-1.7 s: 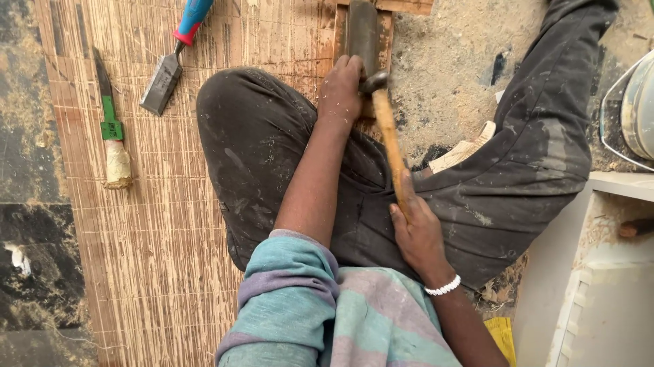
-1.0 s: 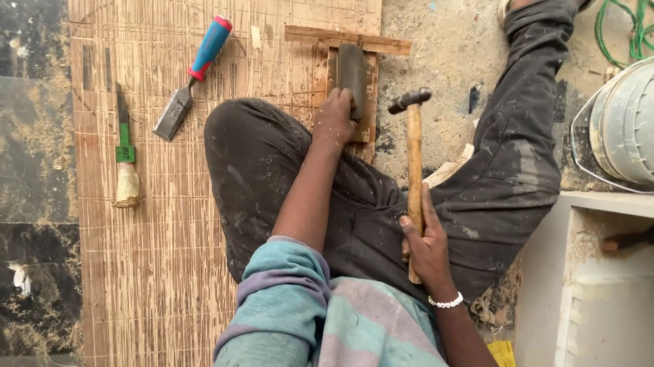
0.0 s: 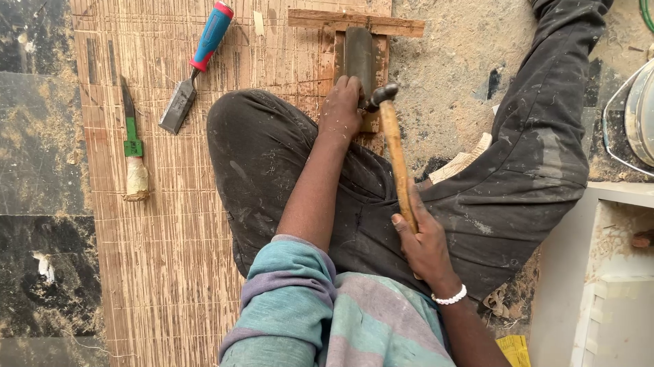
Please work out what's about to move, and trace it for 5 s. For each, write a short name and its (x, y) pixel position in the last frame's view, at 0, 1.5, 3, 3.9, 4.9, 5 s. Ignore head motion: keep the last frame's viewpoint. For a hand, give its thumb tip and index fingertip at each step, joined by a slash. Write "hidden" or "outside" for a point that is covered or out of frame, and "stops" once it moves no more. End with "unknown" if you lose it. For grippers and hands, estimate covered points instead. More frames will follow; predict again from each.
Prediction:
wooden-handled hammer: (396, 158) (612, 163) hidden hidden hidden hidden
left hand: (354, 110)/(358, 95) (359, 86)/(353, 72) (361, 61)/(347, 46) (354, 50)/(347, 53) (355, 56)/(346, 55) (354, 55)/(345, 53)
right hand: (395, 218)/(414, 180) (554, 220)/(609, 195) (566, 232)/(564, 225) (383, 123)/(391, 82) (367, 109)/(377, 87) (367, 110)/(377, 87)

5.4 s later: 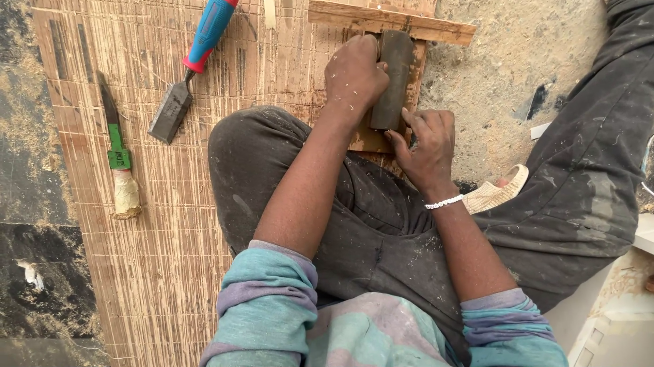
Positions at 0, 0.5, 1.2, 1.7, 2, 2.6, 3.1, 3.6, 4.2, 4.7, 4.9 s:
left hand: (384, 65)/(371, 61) (386, 65)/(373, 58) (385, 61)/(372, 54) (385, 61)/(372, 56) (384, 65)/(372, 57) (395, 16)/outside (396, 12)/outside (411, 3)/outside outside outside outside
right hand: (389, 134)/(406, 111) (384, 134)/(406, 114) (387, 132)/(404, 113) (382, 130)/(405, 113) (381, 130)/(403, 115) (417, 102)/(440, 75) (429, 125)/(438, 73) (387, 124)/(382, 70) (361, 136)/(352, 83) (355, 153)/(342, 107) (358, 151)/(347, 104)

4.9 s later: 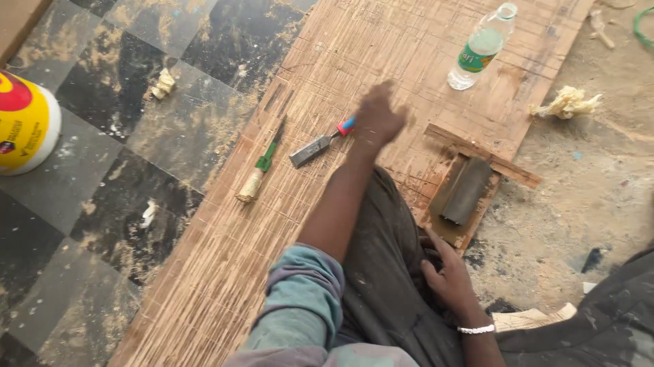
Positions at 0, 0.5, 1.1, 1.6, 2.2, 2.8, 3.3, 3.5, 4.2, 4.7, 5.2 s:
chisel with blue and red handle: (336, 134) (343, 122) (518, 279) (513, 284) (516, 286) (539, 293) (552, 285) (546, 290) (531, 291) (525, 291) (523, 291)
left hand: (408, 108)/(392, 83) (370, 115)/(374, 99) (521, 344)/(550, 347) (518, 232)/(501, 208) (519, 230)/(517, 224) (506, 228)/(503, 240) (529, 252)/(531, 244) (526, 243)/(518, 251) (522, 238)/(504, 255) (519, 231)/(508, 253) (516, 233)/(511, 253)
right hand: (424, 260)/(428, 222) (419, 250)/(426, 222) (548, 287)/(516, 267) (511, 291)/(505, 277) (510, 293)/(506, 280) (530, 289)/(542, 278) (535, 286)/(555, 271) (527, 291)/(548, 271) (503, 287)/(531, 263) (501, 293)/(518, 271) (504, 292)/(521, 274)

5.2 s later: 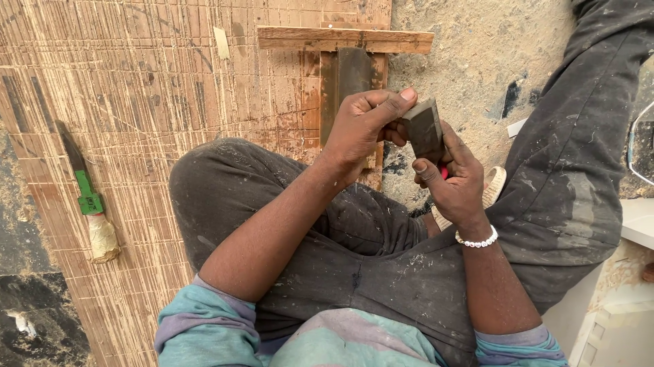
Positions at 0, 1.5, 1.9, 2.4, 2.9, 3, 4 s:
chisel with blue and red handle: (435, 161) (399, 324) (397, 330) outside (444, 246) (455, 204) (412, 187)
left hand: (406, 94)/(411, 118) (337, 80)/(348, 99) (356, 78)/(365, 90) (318, 68)/(337, 77) outside (254, 3)/(267, 3) (295, 12)/(305, 15)
right hand: (417, 166)/(436, 121) (366, 322)/(404, 275) (377, 332)/(410, 282) outside/(367, 315) (393, 244)/(446, 170) (388, 198)/(439, 119) (364, 176)/(392, 104)

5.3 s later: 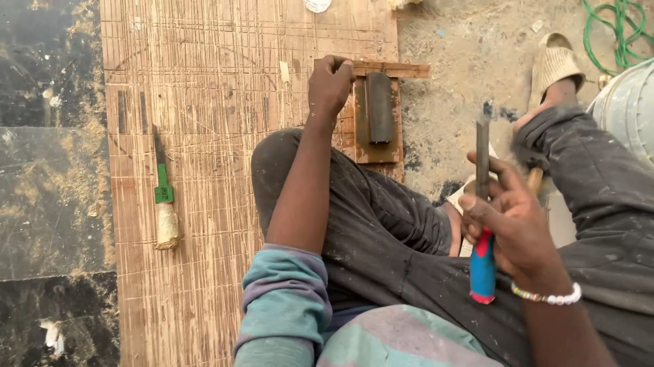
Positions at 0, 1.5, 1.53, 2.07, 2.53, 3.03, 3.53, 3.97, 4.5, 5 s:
chisel with blue and red handle: (482, 216) (448, 158) (448, 158) (450, 155) (446, 162) (446, 163) (444, 170) (440, 172) (442, 156) (441, 154)
left hand: (348, 62)/(350, 65) (314, 101)/(315, 107) (314, 101)/(315, 107) (289, 123)/(291, 130) (286, 117)/(288, 127) unknown
right hand: (465, 195)/(474, 153) (417, 155)/(424, 161) (415, 154)/(422, 160) (421, 152)/(432, 160) (418, 157)/(424, 163) (418, 157)/(424, 163) (417, 156)/(425, 164) (413, 159)/(424, 167) (412, 148)/(421, 154) (411, 147)/(421, 154)

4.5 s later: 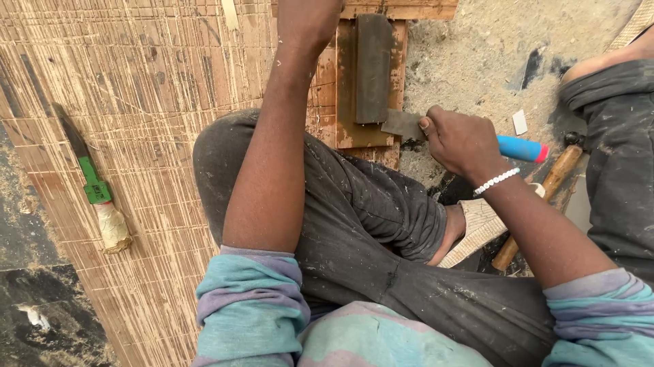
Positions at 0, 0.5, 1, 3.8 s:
chisel with blue and red handle: (462, 138) (460, 134) (456, 130) (418, 174)
left hand: outside/(335, 12) outside/(335, 9) outside/(333, 6) outside
right hand: (422, 120)/(435, 125) (421, 118)/(435, 125) (416, 110)/(430, 120) (386, 151)/(400, 155)

